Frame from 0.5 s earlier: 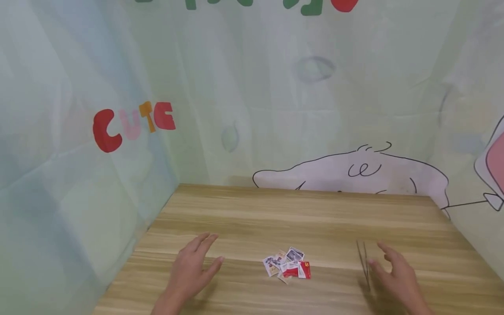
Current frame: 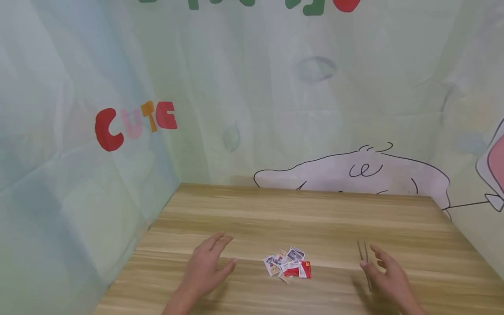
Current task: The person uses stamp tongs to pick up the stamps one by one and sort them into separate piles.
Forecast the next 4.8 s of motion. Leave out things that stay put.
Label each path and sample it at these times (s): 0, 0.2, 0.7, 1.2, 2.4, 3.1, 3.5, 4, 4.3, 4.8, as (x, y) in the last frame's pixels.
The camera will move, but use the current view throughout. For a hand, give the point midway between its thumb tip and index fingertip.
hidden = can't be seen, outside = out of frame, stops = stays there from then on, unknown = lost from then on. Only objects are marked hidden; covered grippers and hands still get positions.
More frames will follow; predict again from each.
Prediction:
left hand: (225, 246) (231, 249) (244, 250) (253, 253) (268, 264) (279, 277) (286, 278) (287, 281) stops

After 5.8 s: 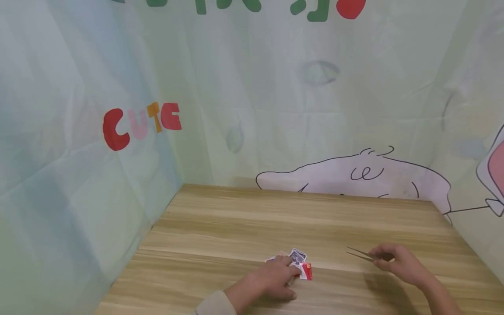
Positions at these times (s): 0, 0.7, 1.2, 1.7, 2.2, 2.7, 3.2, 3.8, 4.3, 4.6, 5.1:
metal stamp tongs: (367, 255) (355, 266) (343, 267) (333, 264) (327, 265) (327, 265) (333, 264) (338, 262) (339, 256) (340, 252) (347, 249)
red and white stamp: (306, 271) (306, 271) (306, 271) (306, 271) (306, 271) (307, 269) (310, 266) (313, 260) (315, 254) (316, 249) (323, 244)
left hand: (289, 283) (289, 284) (288, 284) (286, 283) (288, 285) (289, 285) (286, 283) (287, 277) (284, 269) stops
right hand: (358, 257) (347, 265) (336, 266) (325, 263) (321, 263) (320, 264) (326, 263) (329, 261) (331, 256) (331, 252) (338, 249)

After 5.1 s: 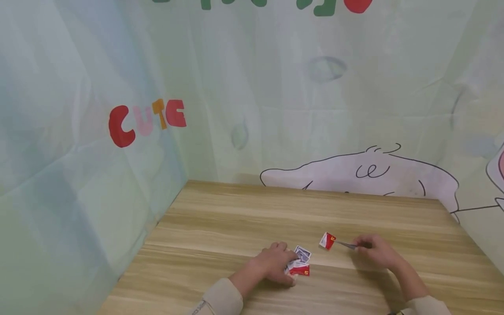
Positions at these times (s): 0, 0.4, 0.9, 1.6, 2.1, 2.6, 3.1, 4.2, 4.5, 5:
metal stamp tongs: (351, 247) (358, 243) (368, 239) (372, 237) (377, 238) (379, 241) (373, 242) (361, 246) (352, 249) (337, 253)
red and white stamp: (328, 242) (336, 237) (344, 231) (350, 229) (354, 230) stops
right hand: (343, 247) (351, 244) (360, 240) (363, 238) (371, 239) (373, 242) (365, 243) (354, 247) (345, 249) (330, 253)

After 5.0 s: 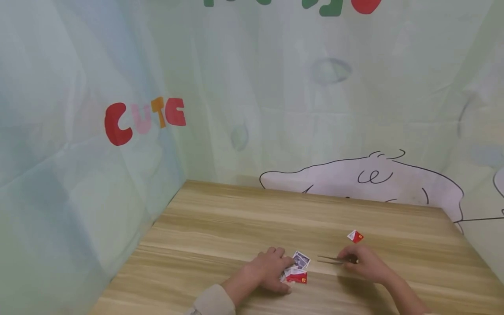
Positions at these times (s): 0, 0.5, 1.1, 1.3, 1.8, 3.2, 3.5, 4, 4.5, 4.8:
metal stamp tongs: (336, 261) (327, 264) (322, 264) (322, 264) (321, 264) (337, 251) (339, 248) (336, 242) (335, 238) (334, 237)
purple stamp with white border: (301, 261) (301, 261) (301, 259) (301, 259) (302, 260) (315, 243) (318, 240) (315, 233) (316, 229) (315, 228)
left hand: (283, 273) (283, 273) (284, 274) (284, 274) (284, 274) (283, 283) (287, 283) (292, 283) (288, 285) (287, 284)
right hand: (330, 260) (322, 263) (316, 263) (316, 263) (315, 263) (330, 252) (332, 250) (328, 243) (328, 240) (327, 238)

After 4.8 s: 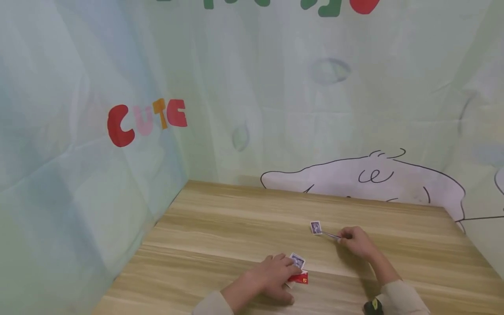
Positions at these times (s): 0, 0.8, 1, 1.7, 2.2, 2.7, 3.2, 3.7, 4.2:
metal stamp tongs: (335, 236) (332, 234) (332, 234) (332, 235) (335, 240) (333, 246) (329, 254) (322, 262) (318, 264)
right hand: (327, 238) (324, 236) (324, 235) (326, 237) (328, 241) (327, 249) (324, 256) (317, 262) (314, 265)

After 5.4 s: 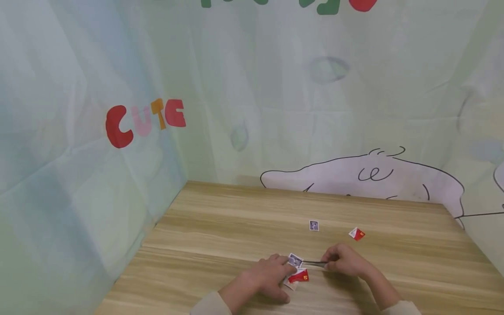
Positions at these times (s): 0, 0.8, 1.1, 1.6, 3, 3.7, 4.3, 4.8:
purple stamp with white border: (295, 261) (295, 260) (295, 260) (295, 261) (289, 252) (292, 258) stops
left hand: (284, 284) (284, 284) (285, 284) (285, 284) (278, 269) (284, 276) (283, 280) (282, 283)

